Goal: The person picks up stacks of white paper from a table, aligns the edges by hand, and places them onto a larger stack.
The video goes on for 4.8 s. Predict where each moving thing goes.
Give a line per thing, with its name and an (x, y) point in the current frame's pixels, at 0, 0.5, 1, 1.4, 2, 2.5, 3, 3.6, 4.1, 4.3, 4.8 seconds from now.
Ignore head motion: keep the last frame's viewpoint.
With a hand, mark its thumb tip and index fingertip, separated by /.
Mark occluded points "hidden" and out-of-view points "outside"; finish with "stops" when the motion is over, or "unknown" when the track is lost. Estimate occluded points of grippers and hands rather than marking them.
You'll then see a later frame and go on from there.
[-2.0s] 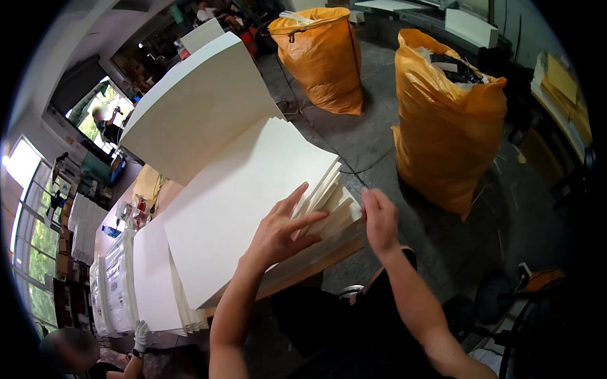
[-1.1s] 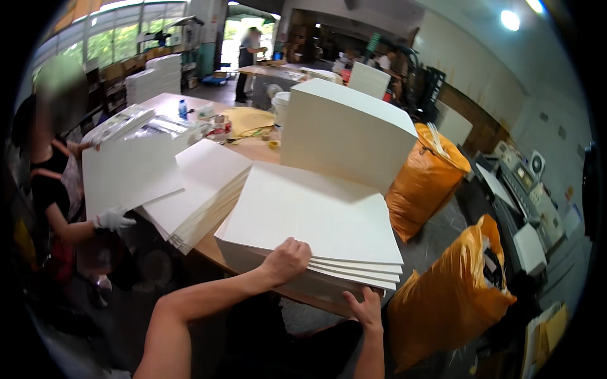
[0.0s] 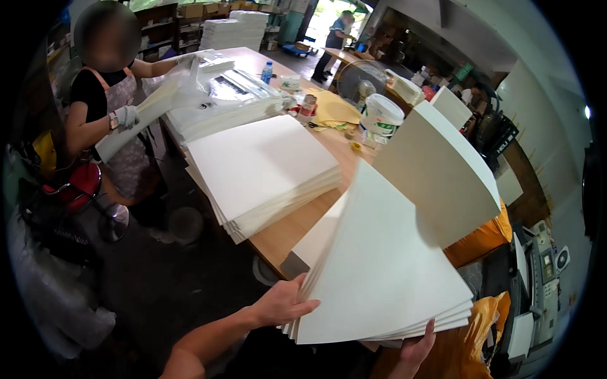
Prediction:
bunch of white paper sheets: (379, 270) (283, 131) (265, 152) (260, 151) (297, 174) stops
bunch of white paper sheets: (318, 237) (318, 237) (318, 237) (318, 237) (318, 237) (318, 237) (398, 277) (393, 274) stops
left hand: (317, 303)/(313, 284) (215, 176)/(220, 166) (210, 188)/(219, 185) (206, 182)/(216, 179) (273, 225)/(278, 215) (383, 287)/(394, 278) (397, 316)/(404, 316) (393, 333)/(410, 319) (399, 316)/(417, 312) (398, 331)/(414, 323) (396, 325)/(415, 318)
right hand: (432, 321)/(431, 309) (331, 152)/(338, 149) (296, 171)/(310, 189) (290, 230)/(292, 214) (413, 334)/(413, 325) (415, 346)/(406, 345) (427, 326)/(420, 339) (437, 325)/(428, 331) (428, 321)/(420, 330) (436, 323)/(428, 329) (435, 323)/(425, 334)

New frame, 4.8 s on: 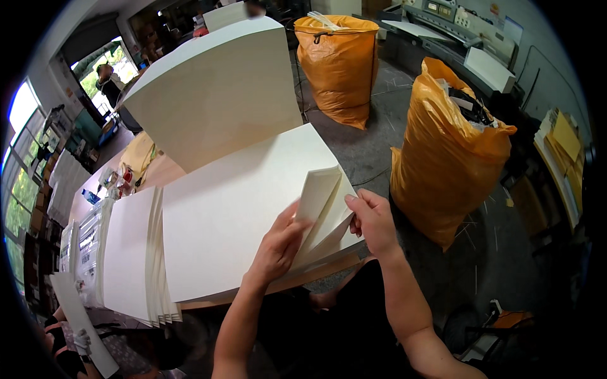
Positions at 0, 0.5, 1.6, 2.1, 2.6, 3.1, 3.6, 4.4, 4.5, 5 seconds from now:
left hand: (313, 246)/(315, 222) (313, 243)/(313, 221) (321, 242)/(325, 207) (310, 231)/(325, 221) (327, 252)/(325, 224) (313, 234)/(324, 221) (320, 247)/(324, 224) (319, 241)/(323, 222) (317, 240)/(321, 223) (320, 250)/(324, 227)
right hand: (345, 198)/(353, 218) (345, 200)/(353, 219) (355, 238)/(353, 233) (346, 204)/(359, 219) (345, 200)/(353, 216) (343, 203)/(348, 220) (349, 199)/(353, 218) (351, 204)/(355, 223) (351, 203)/(356, 222) (365, 229)/(369, 229)

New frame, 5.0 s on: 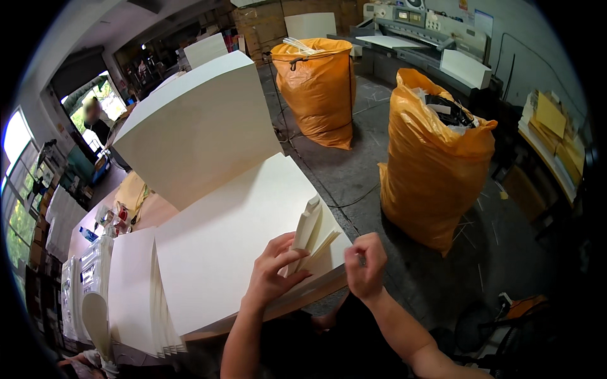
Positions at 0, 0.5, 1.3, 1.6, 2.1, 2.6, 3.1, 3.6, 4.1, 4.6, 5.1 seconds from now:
left hand: (308, 274)/(308, 253) (310, 266)/(311, 235) (307, 260)/(315, 246) (320, 274)/(320, 242) (315, 274)/(318, 244) (308, 259)/(317, 245) (316, 273)/(318, 246) (310, 265)/(317, 246) (312, 267)/(322, 245) (313, 271)/(321, 246) (314, 273)/(333, 245)
right hand: (346, 250)/(351, 250) (321, 274)/(316, 263) (332, 228)/(343, 244) (332, 226)/(342, 241) (336, 223)/(338, 242) (332, 227)/(342, 241) (333, 226)/(342, 242) (332, 227)/(340, 243) (340, 228)/(347, 245) (337, 227)/(345, 241) (331, 275)/(322, 264)

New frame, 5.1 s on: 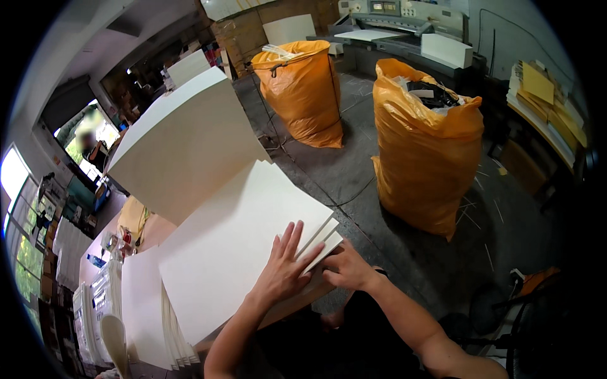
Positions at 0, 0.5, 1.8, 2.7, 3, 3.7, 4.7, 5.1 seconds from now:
bunch of white paper sheets: (241, 246) (240, 247) (240, 244) (241, 245) (241, 245) (240, 245) (238, 248) (218, 260)
left hand: (309, 273)/(323, 244) (311, 261)/(302, 225) (305, 269)/(313, 242) (307, 274)/(311, 248) (301, 262)/(313, 244) (300, 261)/(310, 247) (305, 287)/(308, 260) (261, 286)/(244, 271)
right hand: (326, 273)/(316, 263) (345, 248)/(360, 250) (334, 225)/(339, 244) (326, 229)/(332, 245) (325, 234)/(333, 247) (332, 227)/(336, 244) (316, 285)/(308, 268) (316, 273)/(315, 245)

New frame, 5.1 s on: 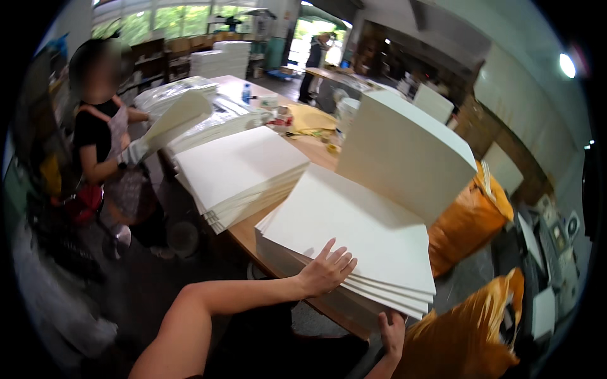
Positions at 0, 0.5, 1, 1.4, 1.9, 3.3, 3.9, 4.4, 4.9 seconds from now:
bunch of white paper sheets: (351, 232) (349, 250) (350, 251) (277, 178) (234, 158) (275, 169) stops
bunch of white paper sheets: hidden (270, 221) (270, 221) (270, 221) (270, 221) (270, 221) (362, 250) stops
left hand: (341, 276)/(352, 258) (362, 309)/(360, 300) (295, 269)/(296, 262) (222, 227)/(221, 215) (188, 192)/(194, 190) (371, 289)/(378, 290) (369, 310)/(387, 290) (373, 287)/(388, 277) (370, 298)/(385, 288)
right hand: (377, 314)/(389, 302) (432, 320)/(424, 302) (411, 314)/(404, 312) (352, 214)/(353, 211) (269, 166)/(275, 171) (403, 316)/(400, 331) (419, 295)/(411, 307) (411, 294)/(404, 310) (415, 295)/(406, 310)

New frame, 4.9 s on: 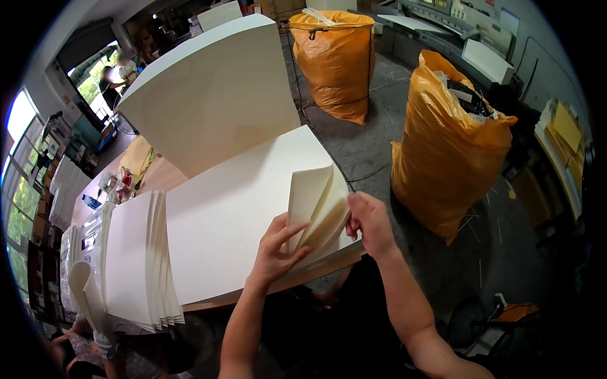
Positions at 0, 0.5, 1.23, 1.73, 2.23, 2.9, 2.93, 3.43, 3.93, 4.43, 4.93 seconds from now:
left hand: (309, 246)/(308, 226) (312, 249)/(312, 229) (315, 255)/(316, 230) (318, 246)/(323, 222) (309, 232)/(324, 221) (323, 251)/(323, 227) (322, 250)/(323, 227) (320, 246)/(325, 229) (316, 242)/(322, 227) (315, 238)/(322, 225) (321, 250)/(325, 230)
right hand: (343, 201)/(352, 221) (348, 195)/(354, 217) (342, 245)/(345, 235) (353, 241)/(354, 234) (342, 212)/(356, 221) (350, 203)/(357, 221) (352, 202)/(358, 221) (348, 200)/(352, 218) (350, 200)/(353, 219) (344, 206)/(352, 224) (356, 230)/(358, 226)

